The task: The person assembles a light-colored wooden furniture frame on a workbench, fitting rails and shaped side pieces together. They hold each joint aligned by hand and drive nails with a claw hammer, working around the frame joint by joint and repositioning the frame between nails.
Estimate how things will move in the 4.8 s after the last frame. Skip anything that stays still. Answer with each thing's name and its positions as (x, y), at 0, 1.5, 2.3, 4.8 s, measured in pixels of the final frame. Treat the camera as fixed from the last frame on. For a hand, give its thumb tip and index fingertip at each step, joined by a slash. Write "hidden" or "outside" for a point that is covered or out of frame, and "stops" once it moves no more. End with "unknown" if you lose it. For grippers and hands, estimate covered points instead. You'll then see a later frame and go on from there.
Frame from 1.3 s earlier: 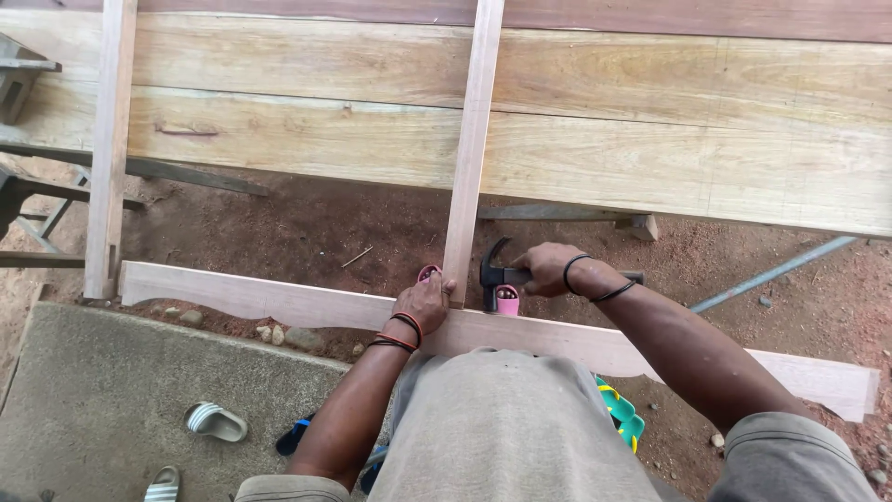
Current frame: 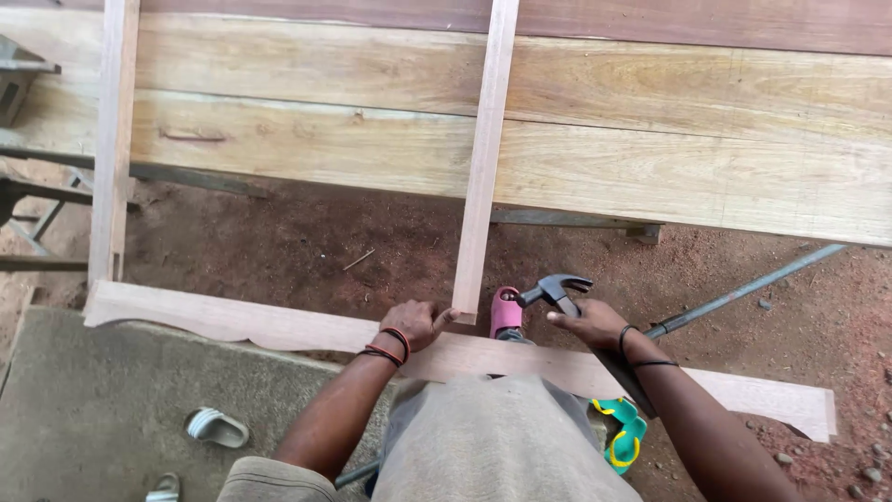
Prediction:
black claw hammer: (588, 328) (508, 234) (479, 202) hidden
scalloped wooden rail: (467, 357) (361, 369) (392, 380) (174, 107)
short wooden rail with tenons: (491, 119) (477, 31) (465, 78) hidden
left hand: (460, 312)/(437, 320) (392, 389)/(387, 352) (357, 388)/(347, 359) (219, 139)/(207, 91)
right hand: (555, 321)/(569, 322) (473, 229)/(511, 225) (458, 227)/(478, 199) unknown

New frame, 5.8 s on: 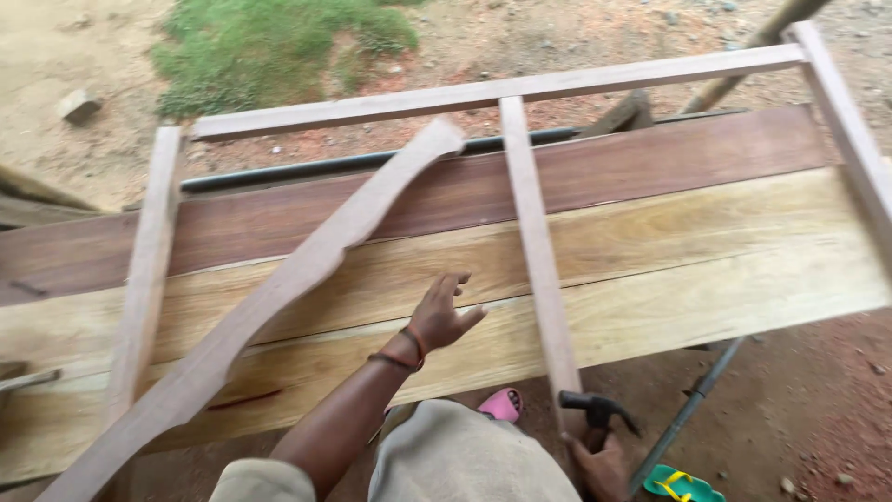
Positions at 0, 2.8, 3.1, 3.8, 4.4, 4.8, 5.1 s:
black claw hammer: (596, 430) hidden outside (702, 290) (705, 270) stops
short wooden rail with tenons: (541, 265) (865, 214) (768, 152) (846, 119) (832, 106) (819, 107) (813, 104)
long wooden rail with central mortise: (510, 89) (574, 295) (631, 306) (693, 293) (703, 289) stops
left hand: (483, 311)/(465, 276) (848, 259)/(831, 230) (841, 150)/(797, 160) outside/(851, 129) outside/(834, 127) (882, 103)/(817, 127) (877, 105)/(813, 135)

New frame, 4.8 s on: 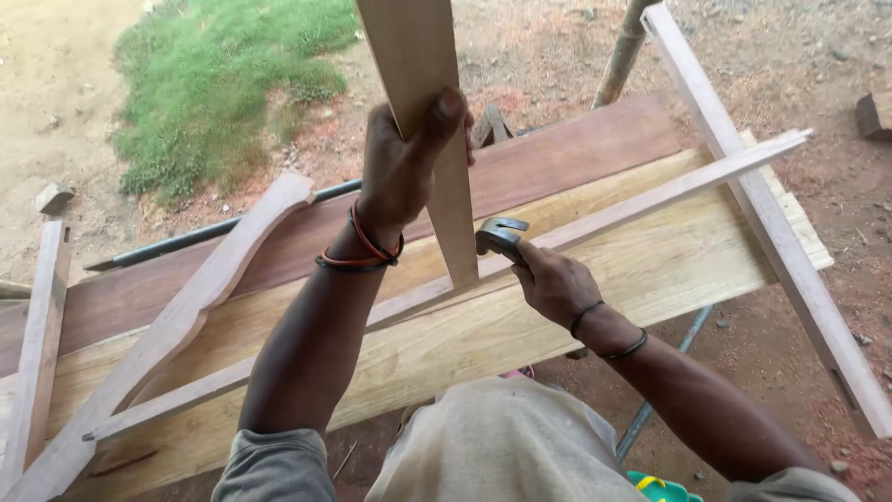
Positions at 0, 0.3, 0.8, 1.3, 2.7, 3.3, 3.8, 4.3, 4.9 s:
black claw hammer: (527, 261) (527, 259) (522, 275) (526, 267) (525, 285) (600, 328) (624, 326) (631, 317) (624, 326)
short wooden rail with tenons: (429, 112) (416, 111) (419, 112) (405, 106) (394, 107) (336, 111) (453, 198) (479, 208) (481, 217)
left hand: (453, 102)/(467, 124) (445, 106)/(463, 133) (451, 117)/(465, 140) (438, 119)/(453, 137) (402, 88)/(432, 110) (336, 53)/(339, 111) (490, 214)/(443, 193) (479, 224)/(467, 199) (462, 323)/(446, 306)
right hand: (515, 267)/(513, 249) (517, 265)/(516, 244) (516, 282)/(512, 267) (518, 277)/(515, 257) (513, 285)/(510, 269) (579, 328)/(578, 309) (601, 330)/(597, 314) (614, 331)/(610, 309) (609, 242)/(598, 255)

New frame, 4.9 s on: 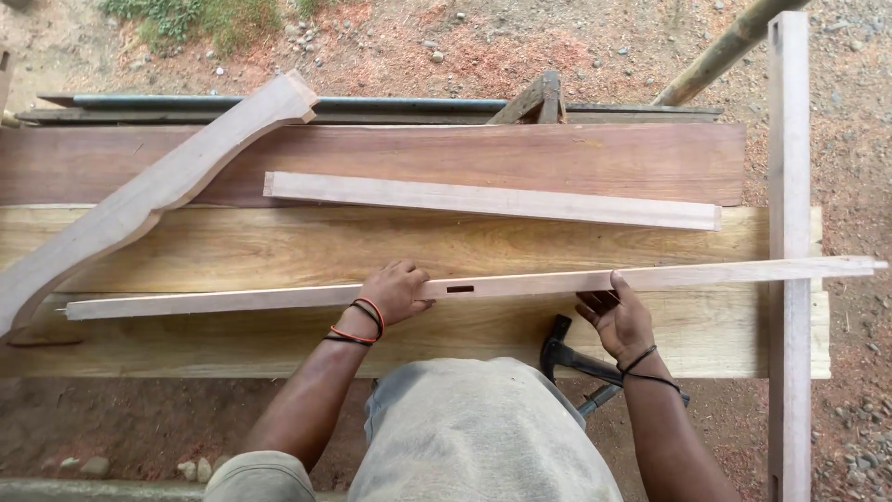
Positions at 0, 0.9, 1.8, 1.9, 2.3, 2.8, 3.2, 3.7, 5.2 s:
black claw hammer: (596, 368) (596, 368) (586, 374) (590, 373) (583, 357) (580, 359) (593, 366) (585, 375) (585, 375)
long wooden rail with central mortise: (460, 289) (432, 319) (413, 314) (420, 315) (422, 322) (422, 324) (399, 330) (394, 321) (393, 300)
left hand: (432, 309)/(423, 283) (411, 355)/(387, 311) (418, 331)/(404, 295) (419, 330)/(407, 300) (413, 325)/(410, 314) (423, 320)/(405, 319) (398, 321)/(397, 317) (322, 351)/(306, 326) (307, 332)/(301, 299)
right hand: (618, 276)/(601, 283) (586, 286)/(578, 287) (555, 352)/(573, 343) (560, 354)/(578, 345) (563, 351)/(581, 344) (567, 350)/(582, 342) (566, 345)/(583, 336) (446, 393)/(473, 343) (452, 392)/(463, 347)

